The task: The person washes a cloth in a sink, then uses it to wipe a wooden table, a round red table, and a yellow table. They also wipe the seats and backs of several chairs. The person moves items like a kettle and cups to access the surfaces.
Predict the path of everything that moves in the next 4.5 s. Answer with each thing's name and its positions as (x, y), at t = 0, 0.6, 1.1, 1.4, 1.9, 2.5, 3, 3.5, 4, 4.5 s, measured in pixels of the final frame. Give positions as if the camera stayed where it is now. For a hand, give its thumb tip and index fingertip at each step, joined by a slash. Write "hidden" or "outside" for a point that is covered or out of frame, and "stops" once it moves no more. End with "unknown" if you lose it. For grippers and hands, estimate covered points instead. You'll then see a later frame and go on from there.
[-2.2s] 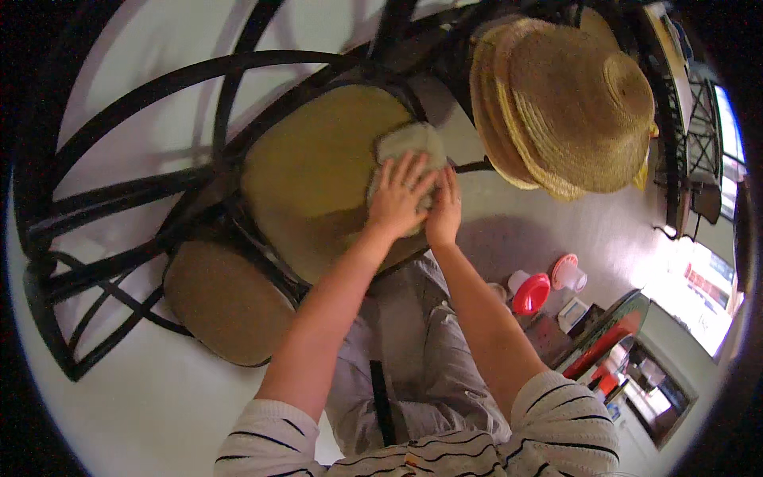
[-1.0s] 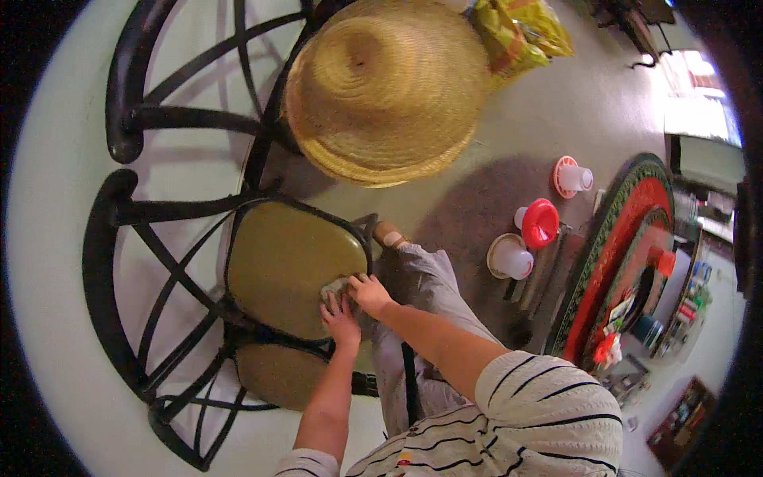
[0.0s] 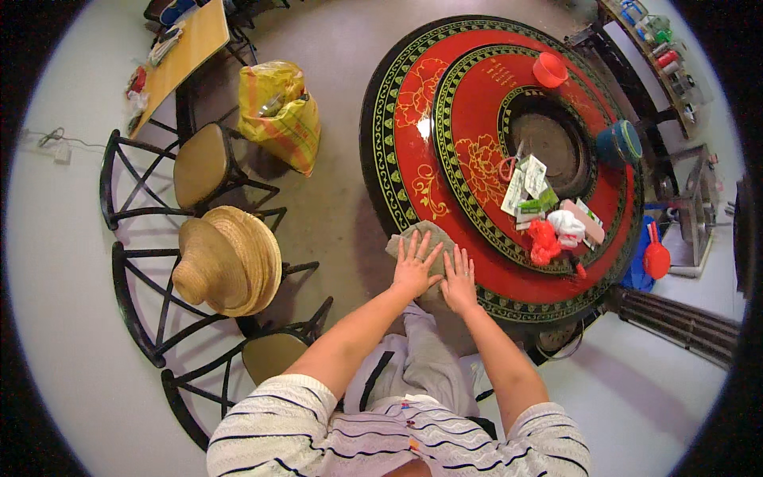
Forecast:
gray cleaning cloth: (423, 248) (390, 152) (412, 83) (426, 63) (468, 46) (428, 52) outside outside outside outside
left hand: (438, 277)/(440, 243) (400, 153)/(404, 133) (412, 90)/(426, 69) (408, 79)/(441, 53) (449, 53)/(478, 37) (413, 52)/(421, 54) outside outside outside outside
right hand: (443, 279)/(446, 251) (374, 179)/(402, 144) (398, 95)/(426, 72) (414, 70)/(441, 54) (454, 48)/(479, 41) (412, 45)/(428, 55) outside outside outside outside

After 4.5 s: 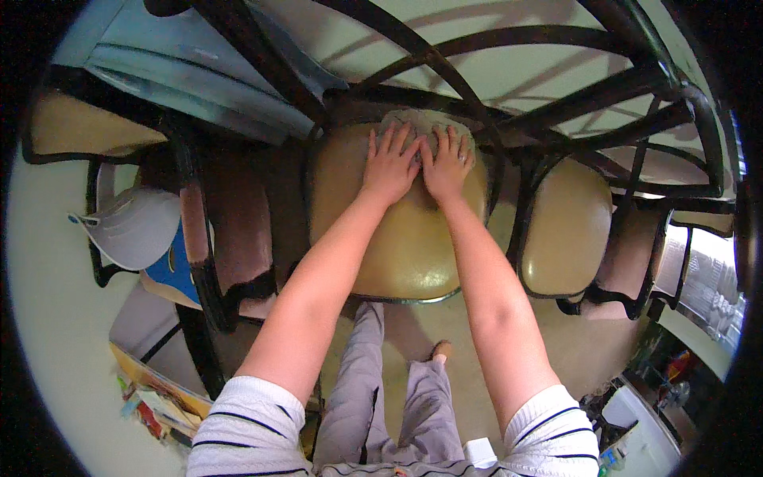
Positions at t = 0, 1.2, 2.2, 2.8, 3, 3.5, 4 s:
gray cleaning cloth: (426, 134) (443, 268) (593, 181) (540, 256) (549, 199) (542, 275) (712, 161)
left hand: (416, 166)/(417, 139) (433, 292)/(442, 282) (586, 192)/(594, 180) (522, 261)/(537, 250) (529, 218)/(541, 200) (539, 279)/(542, 269) (705, 161)/(719, 162)
right hand: (422, 148)/(435, 130) (447, 289)/(458, 276) (588, 191)/(596, 183) (526, 263)/(540, 248) (537, 215)/(548, 196) (541, 285)/(545, 272) (699, 169)/(718, 163)

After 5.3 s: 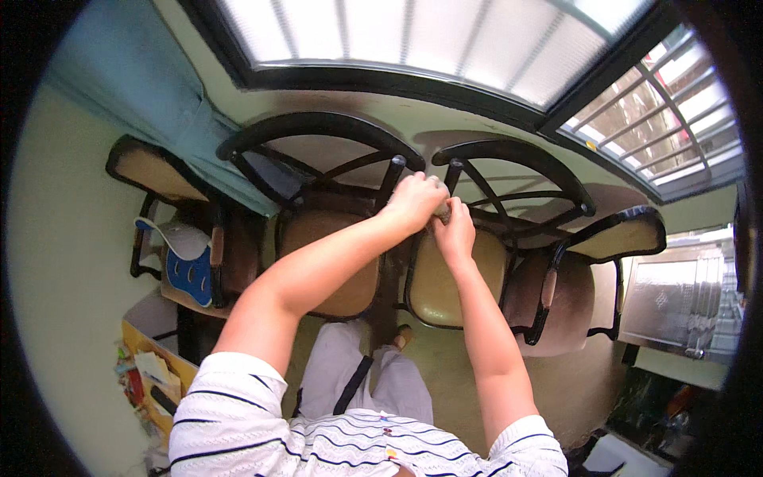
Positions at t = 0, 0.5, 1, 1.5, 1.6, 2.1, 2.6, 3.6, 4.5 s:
gray cleaning cloth: (442, 209) (363, 130) (280, 130) (413, 150) (413, 158) (445, 265) (602, 241) (651, 237) (557, 255)
left hand: (431, 199)/(439, 192) (347, 131)/(356, 117) (260, 141)/(264, 128) (400, 156)/(408, 151) (394, 167)/(402, 160) (433, 268)/(447, 254) (582, 256)/(598, 238) (657, 245)/(662, 242) (549, 271)/(555, 255)
right hand: (437, 209)/(448, 199) (372, 142)/(366, 115) (280, 134)/(273, 120) (421, 168)/(418, 157) (417, 177)/(412, 163) (459, 269)/(451, 257) (607, 253)/(607, 239) (648, 250)/(656, 241) (555, 260)/(550, 247)

